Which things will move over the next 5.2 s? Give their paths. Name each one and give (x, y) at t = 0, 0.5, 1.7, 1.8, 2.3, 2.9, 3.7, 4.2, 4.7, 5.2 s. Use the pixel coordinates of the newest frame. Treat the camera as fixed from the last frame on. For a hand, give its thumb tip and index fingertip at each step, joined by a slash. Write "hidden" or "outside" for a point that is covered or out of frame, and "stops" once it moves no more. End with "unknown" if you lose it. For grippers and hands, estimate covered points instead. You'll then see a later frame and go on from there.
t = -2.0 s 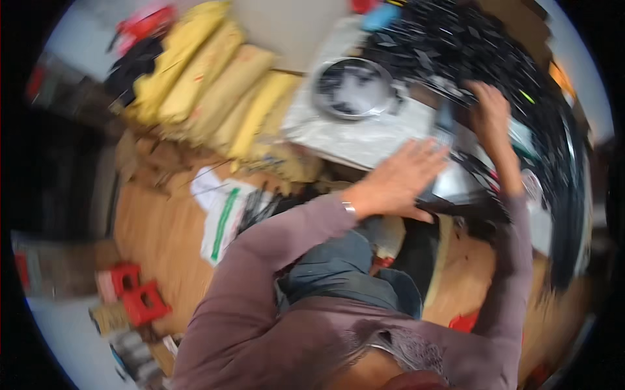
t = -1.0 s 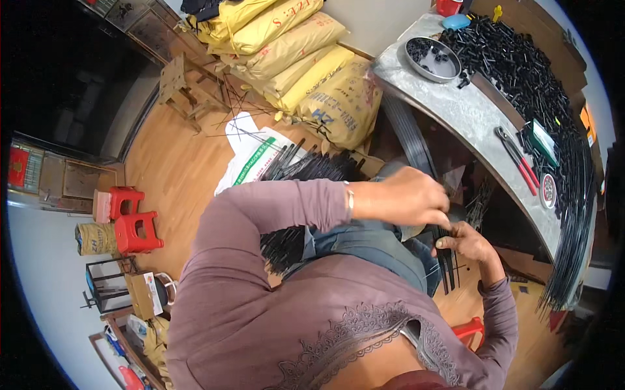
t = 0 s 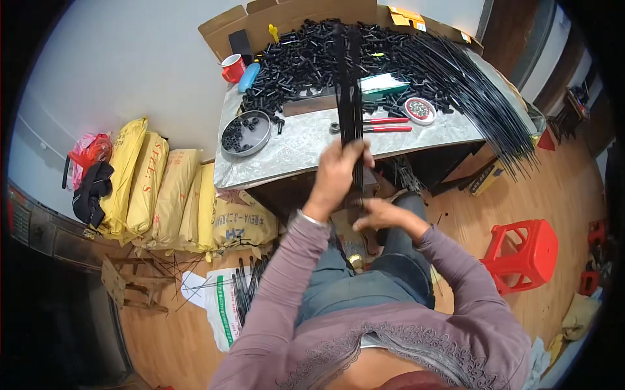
bundle of black umbrella ribs: (352, 127) (358, 212) (379, 232) (379, 232) (378, 243) (374, 228) (373, 218) (373, 202) (371, 202) (372, 209)
left hand: (360, 141)/(366, 145) (362, 221)/(368, 222) (375, 188)/(377, 185) (375, 188)/(375, 184) (383, 191)/(385, 184) (373, 188)/(376, 181) (326, 117)/(332, 121) (319, 31)/(327, 22) (326, 41)/(313, 41) (338, 42)/(330, 47)
right hand: (355, 228)/(353, 206) (358, 284)/(355, 278) (398, 178)/(393, 179) (396, 176)/(394, 181) (392, 182)/(392, 181) (389, 176)/(387, 176) (367, 198)/(354, 198) stops

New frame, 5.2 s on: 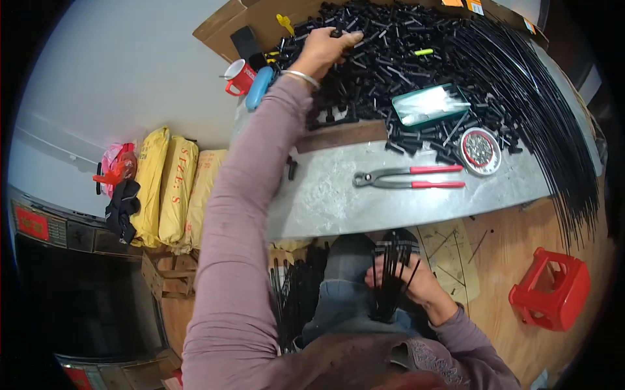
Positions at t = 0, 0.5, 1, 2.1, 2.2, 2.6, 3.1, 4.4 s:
bundle of black umbrella ribs: (391, 281) (379, 304) (377, 312) (368, 311) (367, 312) (366, 312) (369, 308) (365, 314)
black plastic umbrella runner: (337, 34) (326, 237) (328, 258) (324, 250) (324, 252) (320, 249) (332, 260) (327, 273)
left hand: (359, 39)/(350, 45) (348, 240)/(357, 230) (344, 258)/(353, 244) (347, 253)/(352, 242) (348, 255)/(352, 243) (346, 258)/(353, 246) (356, 269)/(355, 254) (347, 277)/(351, 265)
right hand: (389, 263)/(379, 262) (381, 277)/(370, 269) (371, 287)/(364, 272) (366, 282)/(362, 278) (366, 282)/(363, 277) (363, 285)/(361, 277) (362, 287)/(357, 277) (353, 296)/(362, 293)

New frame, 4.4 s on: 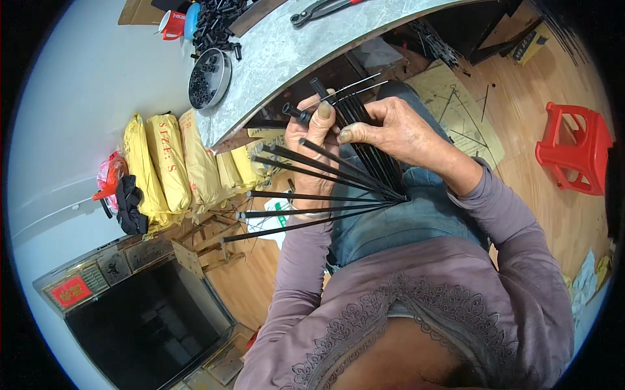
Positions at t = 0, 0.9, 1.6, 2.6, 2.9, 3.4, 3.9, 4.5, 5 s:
black plastic umbrella runner: (298, 114) (296, 119) (317, 68) (310, 73) (312, 76) (309, 82) (310, 79) (327, 74) (320, 73)
left hand: (321, 109)/(322, 96) (334, 112)/(335, 107) (313, 52)/(329, 54) (293, 69)/(316, 49) (294, 72)/(316, 53) (286, 77)/(311, 57) (333, 107)/(324, 88) (344, 112)/(338, 85) (329, 106)/(332, 80)
right hand: (345, 138)/(358, 138) (344, 130)/(330, 107) (350, 112)/(348, 106) (339, 113)/(340, 108) (341, 111)/(339, 108) (338, 112)/(334, 108) (342, 112)/(337, 111) (351, 121)/(361, 128) (348, 116)/(328, 107)

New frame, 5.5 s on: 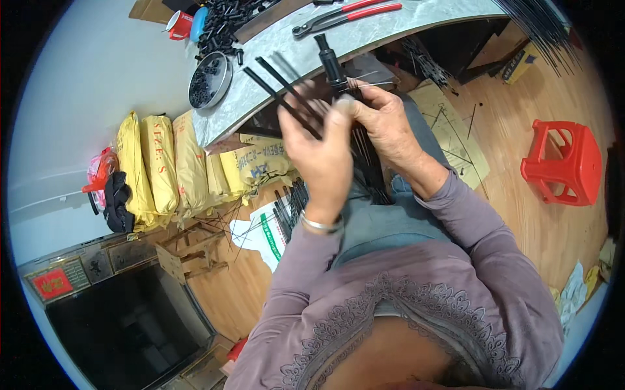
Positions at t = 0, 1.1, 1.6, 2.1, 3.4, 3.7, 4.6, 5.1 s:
bundle of black umbrella ribs: (359, 144) (357, 143) (356, 146) (358, 146) (359, 140) (357, 135) (324, 143) (324, 149)
black plastic umbrella runner: (331, 64) (319, 70) (314, 75) (320, 74) (320, 64) (323, 62) (279, 88) (284, 82)
red-handled pincers: (344, 17) (344, 17) (344, 17) (344, 17) (344, 17) (344, 17) (335, 22) (382, 92)
left hand: (350, 103)/(315, 84) (335, 99)/(325, 86) (333, 98)/(328, 82) (333, 98)/(336, 85) (318, 85)/(344, 80) (324, 83)/(347, 73) (280, 101)/(315, 104) (284, 98)/(321, 98)
right hand: (341, 104)/(333, 89) (334, 119)/(350, 122) (334, 123)/(355, 127) (344, 111)/(347, 110) (355, 88)/(355, 96) (366, 76)/(366, 86) (327, 27)/(340, 14) (411, 102)/(398, 83)

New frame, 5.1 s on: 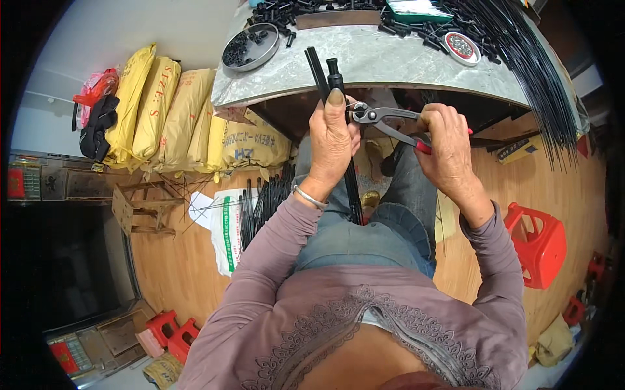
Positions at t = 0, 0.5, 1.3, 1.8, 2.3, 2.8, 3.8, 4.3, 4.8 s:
bundle of black umbrella ribs: (342, 151) (349, 149) (348, 156) (351, 159) (347, 156) (356, 157) (351, 154) stops
black plastic umbrella runner: (335, 78) (347, 78) (350, 85) (354, 89) (346, 85) (357, 84) (343, 84) (341, 86) (365, 92)
red-handled pincers: (408, 126) (404, 163) (403, 183) (411, 180) (403, 175) (421, 144) (411, 151) (410, 154) (423, 182)
left hand: (332, 91)/(356, 108) (346, 94)/(363, 113) (347, 101)/(368, 123) (345, 103)/(371, 131) (334, 98)/(366, 124) (352, 99)/(376, 124) (363, 99)/(359, 121) (359, 101)/(364, 113) (391, 132)/(376, 124)
right hand: (426, 144)/(426, 124) (416, 197)/(412, 186) (415, 218)/(416, 213) (417, 188)/(399, 200) (401, 188)/(409, 215) (447, 163)/(448, 146) (419, 171)/(429, 153) (430, 177)/(429, 182) (444, 186)/(430, 181)

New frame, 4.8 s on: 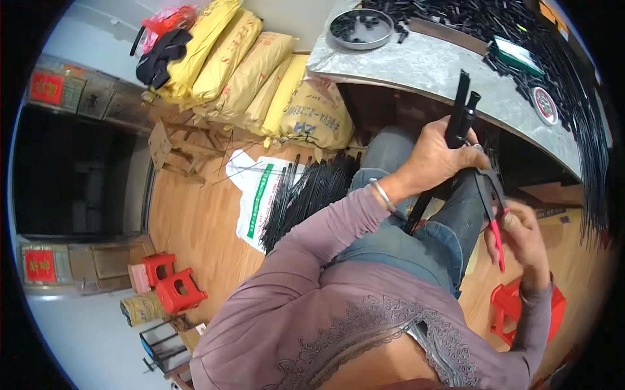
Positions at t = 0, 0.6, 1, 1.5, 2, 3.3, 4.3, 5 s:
bundle of black umbrella ribs: (439, 166) (441, 171) (443, 171) (448, 178) (451, 176) (449, 152) (449, 157) (450, 158)
black plastic umbrella runner: (469, 113) (459, 119) (459, 120) (470, 126) (473, 127) (461, 103) (461, 106) (464, 108)
red-handled pincers: (493, 210) (488, 213) (493, 207) (491, 199) (485, 216) (542, 99) stops
left hand: (482, 156)/(469, 144) (480, 170)/(469, 150) (476, 156)/(466, 151) (475, 149)/(474, 160) (472, 140)/(476, 162) (463, 109)/(470, 138) (462, 112)/(468, 138) (466, 116)/(470, 139)
right hand: (503, 219)/(491, 211) (504, 230)/(487, 241) (496, 223)/(494, 222) (487, 234)/(488, 204) (493, 226)/(464, 219) (534, 92)/(537, 94) stops

